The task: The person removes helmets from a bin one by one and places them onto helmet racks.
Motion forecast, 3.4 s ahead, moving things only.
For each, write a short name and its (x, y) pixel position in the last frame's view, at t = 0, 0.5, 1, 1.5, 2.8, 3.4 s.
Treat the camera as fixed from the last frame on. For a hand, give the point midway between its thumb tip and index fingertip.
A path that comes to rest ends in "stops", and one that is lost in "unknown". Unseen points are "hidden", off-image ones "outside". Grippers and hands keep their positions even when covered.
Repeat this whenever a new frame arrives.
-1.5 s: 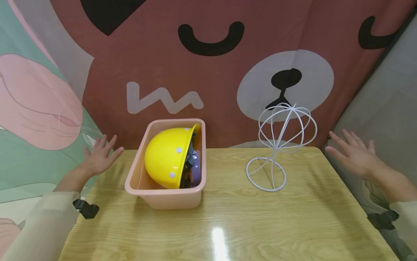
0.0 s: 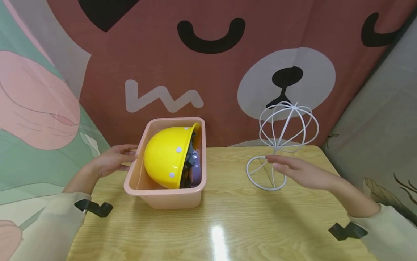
right hand: (272, 162) (243, 158) (219, 144) (200, 135) (184, 144) (185, 138)

